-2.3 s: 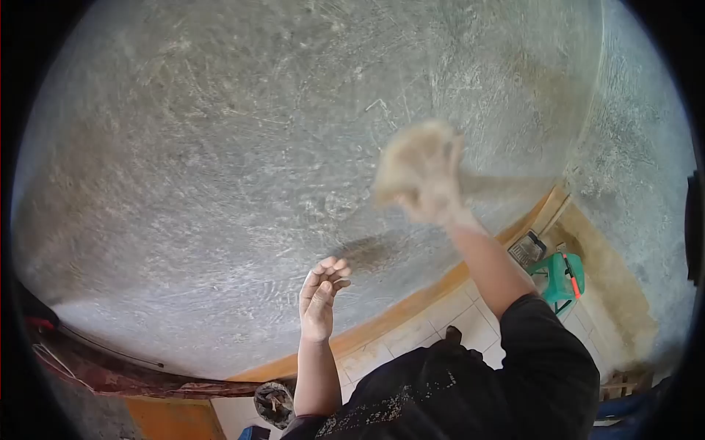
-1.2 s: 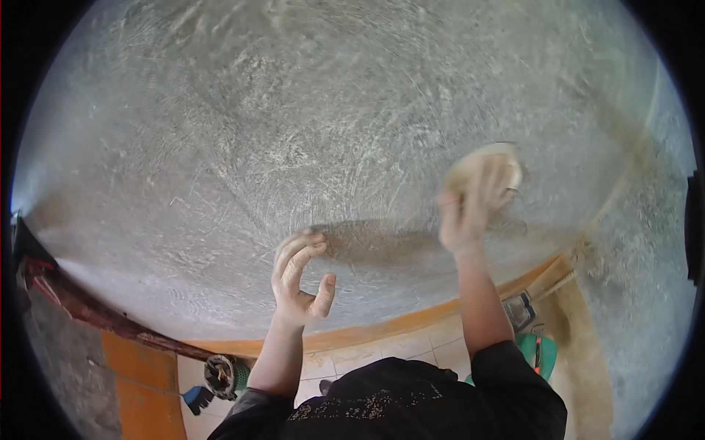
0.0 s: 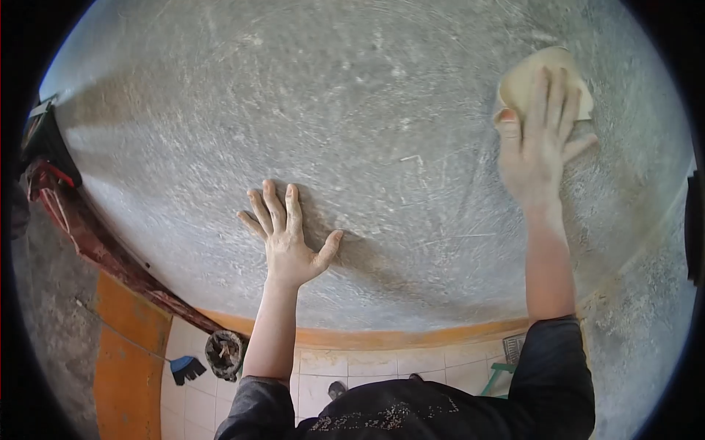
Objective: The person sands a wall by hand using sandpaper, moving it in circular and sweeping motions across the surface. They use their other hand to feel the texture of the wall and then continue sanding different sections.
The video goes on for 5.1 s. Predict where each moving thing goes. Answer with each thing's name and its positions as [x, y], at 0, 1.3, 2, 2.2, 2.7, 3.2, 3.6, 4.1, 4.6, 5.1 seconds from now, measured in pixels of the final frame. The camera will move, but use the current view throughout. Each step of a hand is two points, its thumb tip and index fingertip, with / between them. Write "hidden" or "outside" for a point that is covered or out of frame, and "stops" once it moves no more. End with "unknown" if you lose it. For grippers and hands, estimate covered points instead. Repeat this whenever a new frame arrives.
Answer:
beige sandpaper sheet: [544, 90] [620, 64] [563, 165] [660, 102] [637, 69] [500, 38] outside [361, 74] [254, 172] [247, 204]
left hand: [340, 233]/[288, 182] [374, 172]/[353, 101] [536, 117]/[556, 65] [537, 117]/[555, 66] [487, 109]/[492, 36] [318, 96]/[312, 20] [262, 139]/[251, 71] [258, 139]/[243, 70] [210, 181]/[194, 133] [221, 221]/[200, 187]
right hand: [507, 109]/[536, 68] [593, 73]/[617, 44] [568, 182]/[557, 148] [639, 101]/[644, 78] [609, 75]/[614, 42] [486, 84]/[464, 18] [405, 33]/outside [354, 97]/[329, 48] [264, 170]/[237, 161] [263, 220]/[232, 208]

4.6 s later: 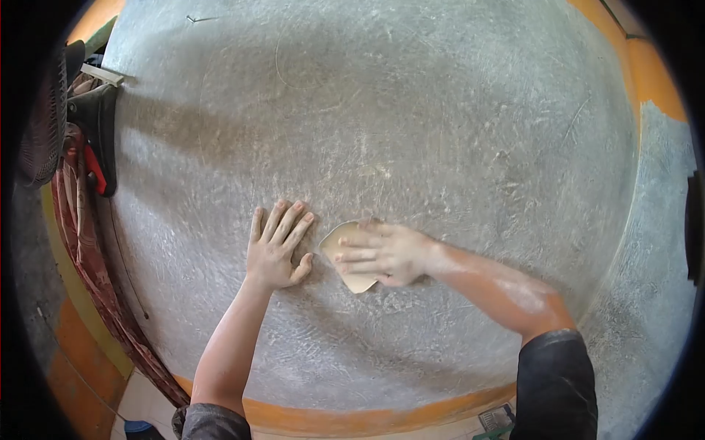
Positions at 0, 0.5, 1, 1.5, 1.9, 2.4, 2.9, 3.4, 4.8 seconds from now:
beige sandpaper sheet: [356, 254] [332, 277] [359, 265] [326, 278] [287, 199] [252, 203] [279, 202] [260, 187] [344, 160]
left hand: [308, 253]/[310, 214] [286, 290]/[276, 257] [295, 257]/[279, 215] [285, 270]/[272, 233] [224, 255]/[209, 220] [206, 265]/[189, 231] [211, 271]/[188, 234] [214, 270]/[190, 233] [228, 269]/[210, 229]
right hand: [365, 254]/[341, 244] [344, 290]/[316, 279] [372, 276]/[344, 256] [340, 289]/[309, 272] [277, 229]/[264, 195] [244, 232]/[230, 199] [263, 226]/[257, 191] [251, 222]/[242, 183] [312, 180]/[324, 144]

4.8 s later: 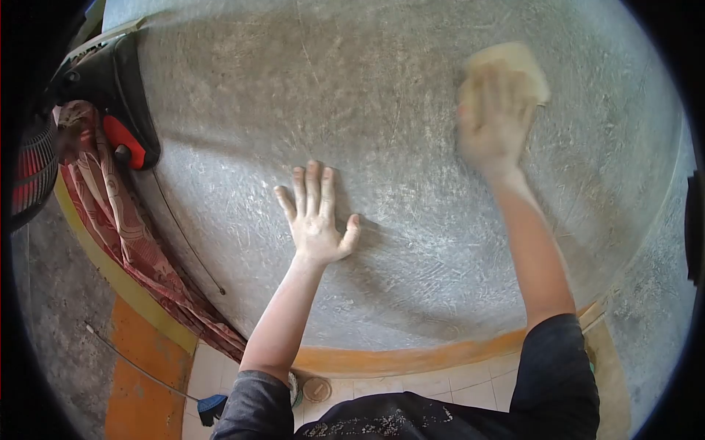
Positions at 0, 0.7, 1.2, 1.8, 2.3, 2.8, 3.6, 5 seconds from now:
beige sandpaper sheet: [504, 84] [297, 225] [278, 229] [335, 233] [428, 268] [522, 256] [569, 283] [569, 277]
left hand: [351, 215]/[323, 169] [277, 243]/[239, 208] [239, 244]/[221, 217] [376, 267]/[349, 216] [441, 287]/[427, 251] [526, 269]/[530, 248] [540, 293]/[539, 285] [542, 296]/[540, 293]
right hand: [464, 102]/[479, 63] [306, 255]/[272, 222] [285, 246]/[262, 223] [360, 268]/[340, 237] [425, 296]/[420, 265] [509, 278]/[512, 251] [568, 278]/[576, 281] [578, 273]/[579, 273]

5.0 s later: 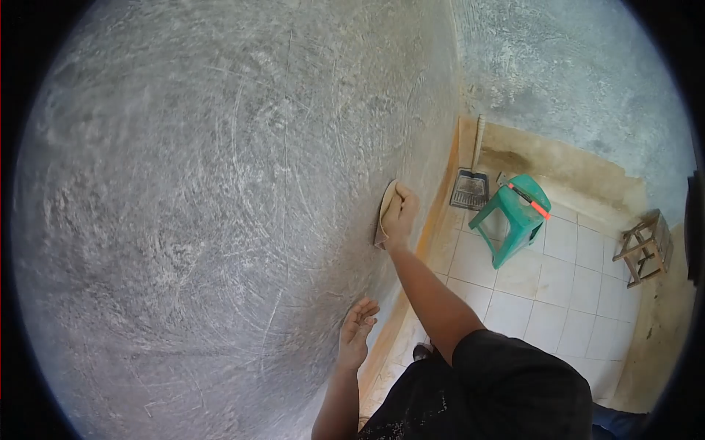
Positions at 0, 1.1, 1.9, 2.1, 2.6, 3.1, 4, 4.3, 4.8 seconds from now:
beige sandpaper sheet: [389, 211] [423, 126] [425, 129] [425, 118] [428, 137] [430, 135] [432, 128] [422, 98] [432, 70]
left hand: [369, 317]/[367, 299] [420, 209]/[417, 207] [425, 188]/[419, 191] [422, 186]/[416, 189] [423, 177]/[417, 182] [427, 173]/[422, 180] [428, 152]/[419, 160] [429, 146]/[422, 151] [461, 113]/[450, 83]
right hand: [395, 195]/[398, 185] [432, 101]/[444, 111] [429, 107]/[440, 106] [424, 101]/[437, 93] [429, 119]/[440, 111] [433, 112]/[440, 111] [433, 107]/[442, 102] [423, 80]/[434, 68] [432, 52]/[440, 44]

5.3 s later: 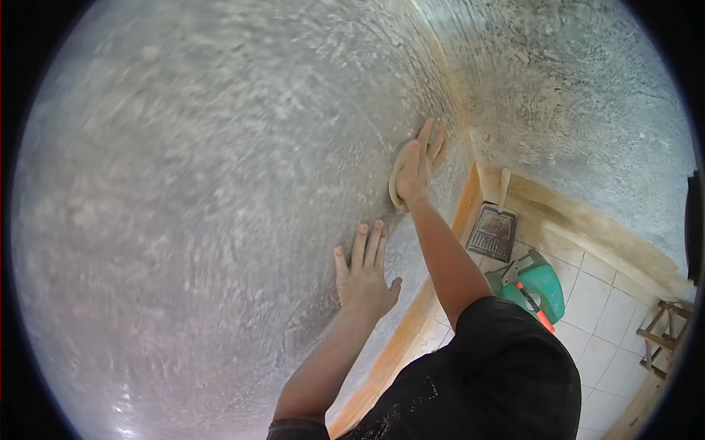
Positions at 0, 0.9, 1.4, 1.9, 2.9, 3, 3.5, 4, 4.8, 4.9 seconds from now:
beige sandpaper sheet: [404, 177] [417, 153] [227, 100] hidden hidden hidden hidden hidden hidden hidden
left hand: [398, 281]/[382, 232] [414, 266]/[399, 217] [326, 259]/[266, 201] [102, 361]/[60, 368] unknown
right hand: [414, 138]/[434, 120] [421, 110]/[437, 94] [190, 52]/outside unknown

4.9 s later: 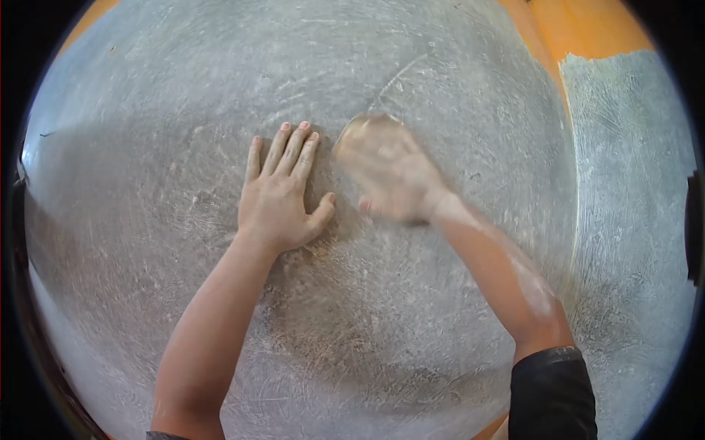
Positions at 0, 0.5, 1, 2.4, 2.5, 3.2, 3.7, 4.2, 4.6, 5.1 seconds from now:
beige sandpaper sheet: [372, 152] [491, 154] [505, 197] [559, 252] [530, 283] [524, 249] [525, 199] [464, 215] [379, 236] [427, 163]
left hand: [323, 192]/[310, 131] [355, 219]/[353, 153] [444, 222]/[452, 172] [530, 256]/[545, 234] [535, 257]/[547, 235] [518, 242]/[532, 216] [456, 250]/[472, 213] [386, 243]/[390, 195] [325, 264]/[318, 218] [318, 257]/[314, 210]
right hand: [357, 187]/[345, 143] [456, 150]/[483, 133] [484, 226]/[496, 181] [536, 267]/[549, 244] [535, 287]/[534, 261] [527, 261]/[526, 231] [505, 218]/[517, 189] [470, 235]/[463, 204] [393, 246]/[373, 218] [403, 197]/[406, 156]

